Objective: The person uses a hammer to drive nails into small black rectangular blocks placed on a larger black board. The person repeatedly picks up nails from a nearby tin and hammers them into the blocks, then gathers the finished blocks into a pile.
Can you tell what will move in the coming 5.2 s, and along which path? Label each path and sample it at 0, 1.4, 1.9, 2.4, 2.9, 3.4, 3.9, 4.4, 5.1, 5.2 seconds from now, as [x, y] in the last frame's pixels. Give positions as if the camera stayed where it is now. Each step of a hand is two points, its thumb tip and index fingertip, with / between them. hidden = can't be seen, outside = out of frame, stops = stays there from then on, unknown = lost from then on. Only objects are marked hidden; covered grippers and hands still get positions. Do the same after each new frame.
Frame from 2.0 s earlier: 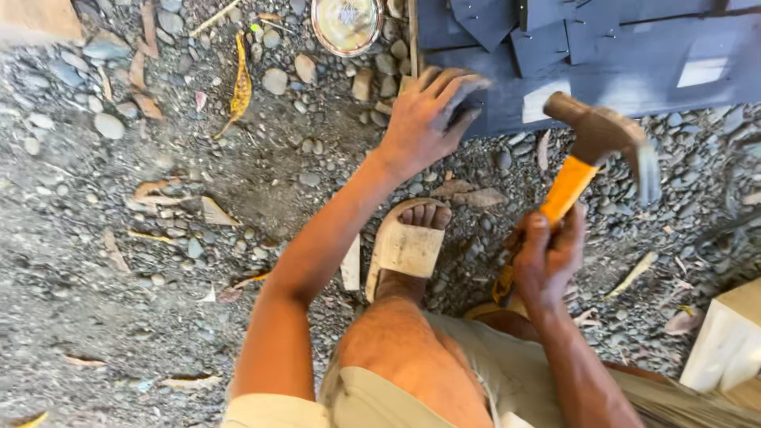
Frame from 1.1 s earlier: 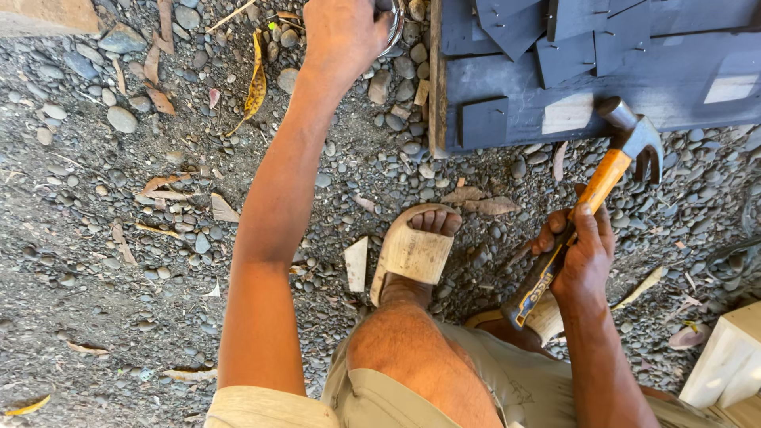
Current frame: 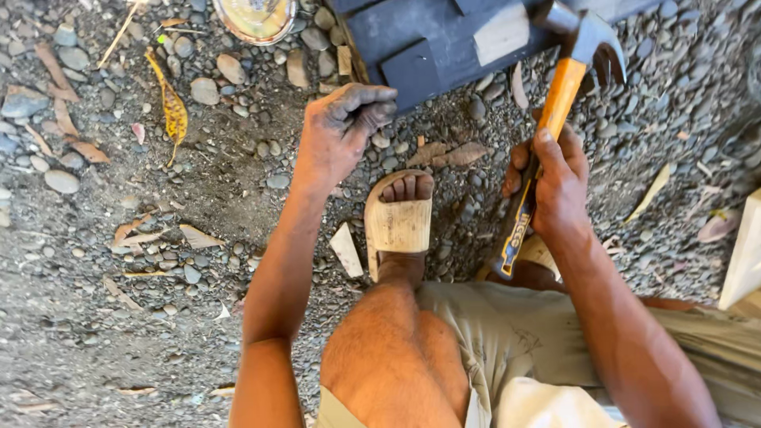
claw hammer with orange handle: [556, 109] [553, 111] [547, 121] [481, 177] [482, 184] [466, 172] [469, 172] [466, 168] [590, 153] [598, 155]
small black block: [411, 74] [411, 74] [411, 74] [411, 74] [411, 74] [411, 74] [414, 79] [412, 80] [392, 47] [393, 43]
small metal nail: [391, 105] [407, 85] [409, 86] [407, 92] [406, 88] [405, 99] hidden hidden hidden hidden
left hand: [392, 109]/[396, 93] [408, 90]/[406, 83] [410, 94]/[406, 85] [406, 101]/[400, 72] [405, 104]/[394, 80] [411, 105]/[394, 67] [412, 119]/[389, 64] [408, 113]/[386, 60] [378, 88]/[378, 44] [382, 95]/[381, 45]
right hand: [544, 132]/[537, 116] [542, 129]/[535, 113] [528, 149]/[540, 125] [480, 203]/[498, 171] [476, 199]/[484, 176] [469, 189]/[475, 163] [467, 189]/[470, 168] [467, 189]/[474, 165] [571, 171]/[570, 163] [580, 173]/[574, 171]

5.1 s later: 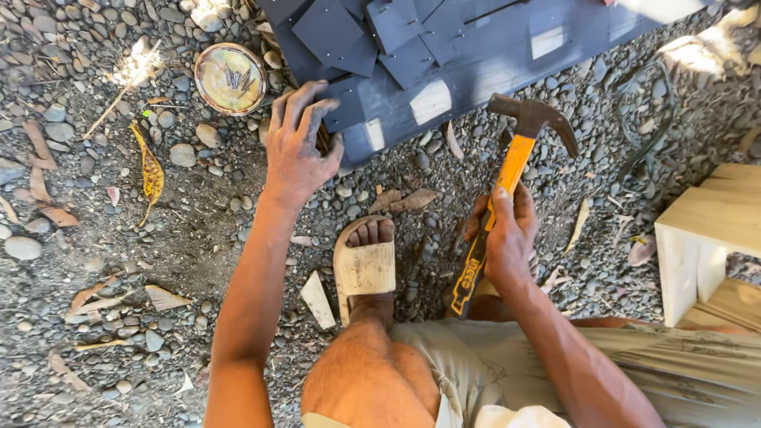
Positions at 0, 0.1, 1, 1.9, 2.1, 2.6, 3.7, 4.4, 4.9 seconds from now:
claw hammer with orange handle: [510, 176] [517, 177] [511, 184] [494, 166] [489, 161] stops
small black block: [342, 107] [343, 104] outside hidden hidden hidden hidden hidden hidden
small metal nail: hidden hidden hidden hidden hidden hidden [358, 128] [360, 106] [363, 104]
left hand: [334, 137]/[331, 102] [338, 142]/[334, 102] outside [312, 137]/[301, 121] [235, 104]/[222, 98] [236, 73]/[214, 60] [356, 132]/[358, 120] [367, 110]/[365, 103] [370, 109]/[368, 104]
right hand: [499, 191]/[497, 185] [507, 192]/[502, 192] [501, 194]/[498, 187] [482, 189]/[484, 176] [479, 188]/[481, 170] [476, 183]/[480, 167] [475, 182]/[478, 171] [471, 177]/[476, 159] [473, 177]/[477, 158]

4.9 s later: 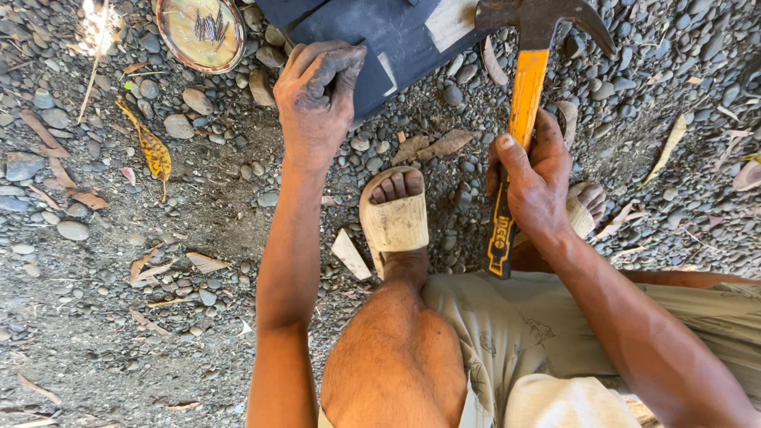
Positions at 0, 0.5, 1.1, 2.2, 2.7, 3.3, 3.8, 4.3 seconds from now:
claw hammer with orange handle: [524, 107] [475, 163] [440, 154] [438, 155] [481, 133] [488, 121] stops
small metal nail: [364, 50] [366, 56] [370, 72] [368, 79] [365, 68] stops
small metal nail: hidden hidden hidden hidden hidden hidden [209, 67] [279, 110]
left hand: [364, 60]/[360, 55] [364, 69]/[352, 53] [369, 77]/[344, 48] [366, 75]/[342, 46] [224, 81]/[202, 73] [217, 36]/[198, 30] [219, 89]/[198, 60] [275, 118]/[260, 108]
right hand: [503, 136]/[513, 108] [473, 180]/[492, 147] [452, 175]/[452, 138] [450, 177]/[453, 151] [473, 164]/[474, 144] [486, 147]/[482, 138] stops

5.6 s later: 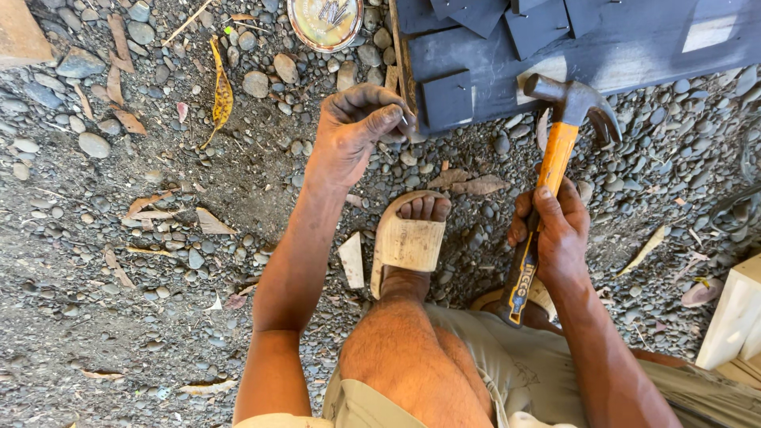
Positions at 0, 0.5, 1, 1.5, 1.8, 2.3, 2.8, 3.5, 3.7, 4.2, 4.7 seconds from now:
claw hammer with orange handle: [553, 166] [556, 164] [562, 162] [561, 167] [551, 178] [492, 206] [496, 205] [486, 202] [516, 218] [481, 210] [502, 207]
small metal nail: [404, 119] [436, 121] [441, 112] [443, 118] [444, 124] [444, 118] [444, 123] [441, 121] [444, 118] [436, 130] [438, 118]
left hand: [394, 115]/[398, 106] [434, 125]/[434, 118] [437, 115]/[437, 110] [442, 121]/[441, 114] [438, 132]/[441, 121] [440, 130]/[433, 104] [442, 133]/[437, 112] [442, 128]/[434, 104] [439, 133]/[432, 111] [443, 133]/[436, 109] [436, 133]/[424, 112]
right hand: [544, 188]/[539, 179] [544, 186]/[539, 175] [547, 185]/[542, 167] [544, 188]/[540, 172] [524, 208]/[542, 180] [490, 226]/[507, 202] [494, 227]/[513, 202] [491, 219]/[507, 190] [502, 227]/[526, 205] [489, 226]/[499, 201] [493, 220]/[499, 206]

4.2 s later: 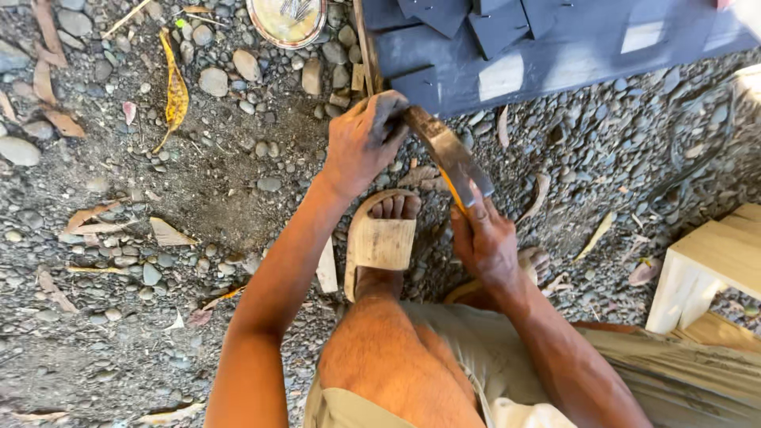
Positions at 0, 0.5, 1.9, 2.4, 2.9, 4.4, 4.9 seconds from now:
claw hammer with orange handle: [454, 190] [475, 186] [558, 169] [643, 81] [706, 59] [720, 91] [720, 91]
small black block: [415, 90] [415, 90] [439, 44] outside outside stops
left hand: [412, 114]/[405, 87] [404, 114]/[393, 91] [438, 85]/[431, 37] outside outside [687, 208]/[708, 139] [609, 130]/[618, 89]
right hand: [461, 207]/[471, 181] [464, 201]/[470, 187] [534, 184]/[545, 171] [614, 89]/[609, 89] [676, 62]/[680, 83] outside outside

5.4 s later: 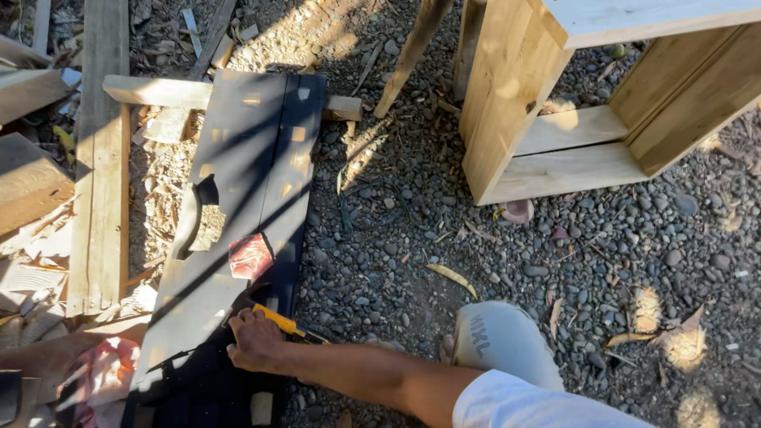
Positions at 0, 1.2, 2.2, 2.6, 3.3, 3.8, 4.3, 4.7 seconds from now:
small black block: outside outside outside outside [267, 423] [255, 390] [264, 365] [257, 369]
small black block: hidden [265, 325] [264, 330] [264, 369] [274, 365] [231, 317] [224, 326] [229, 335]
small black block: [236, 388] [236, 388] [236, 388] [236, 388] [236, 388] [250, 373] [241, 373] [241, 373]
left hand: [231, 391]/[219, 392] outside outside outside outside [251, 393]/[234, 397] [254, 378]/[227, 383] [257, 387]/[213, 398]
right hand: [228, 353]/[232, 325] [249, 331]/[251, 318] [252, 357]/[245, 336] [248, 397]/[244, 377] [266, 383]/[255, 362] [207, 340]/[202, 331] [197, 349]/[194, 324] [200, 366]/[191, 332]

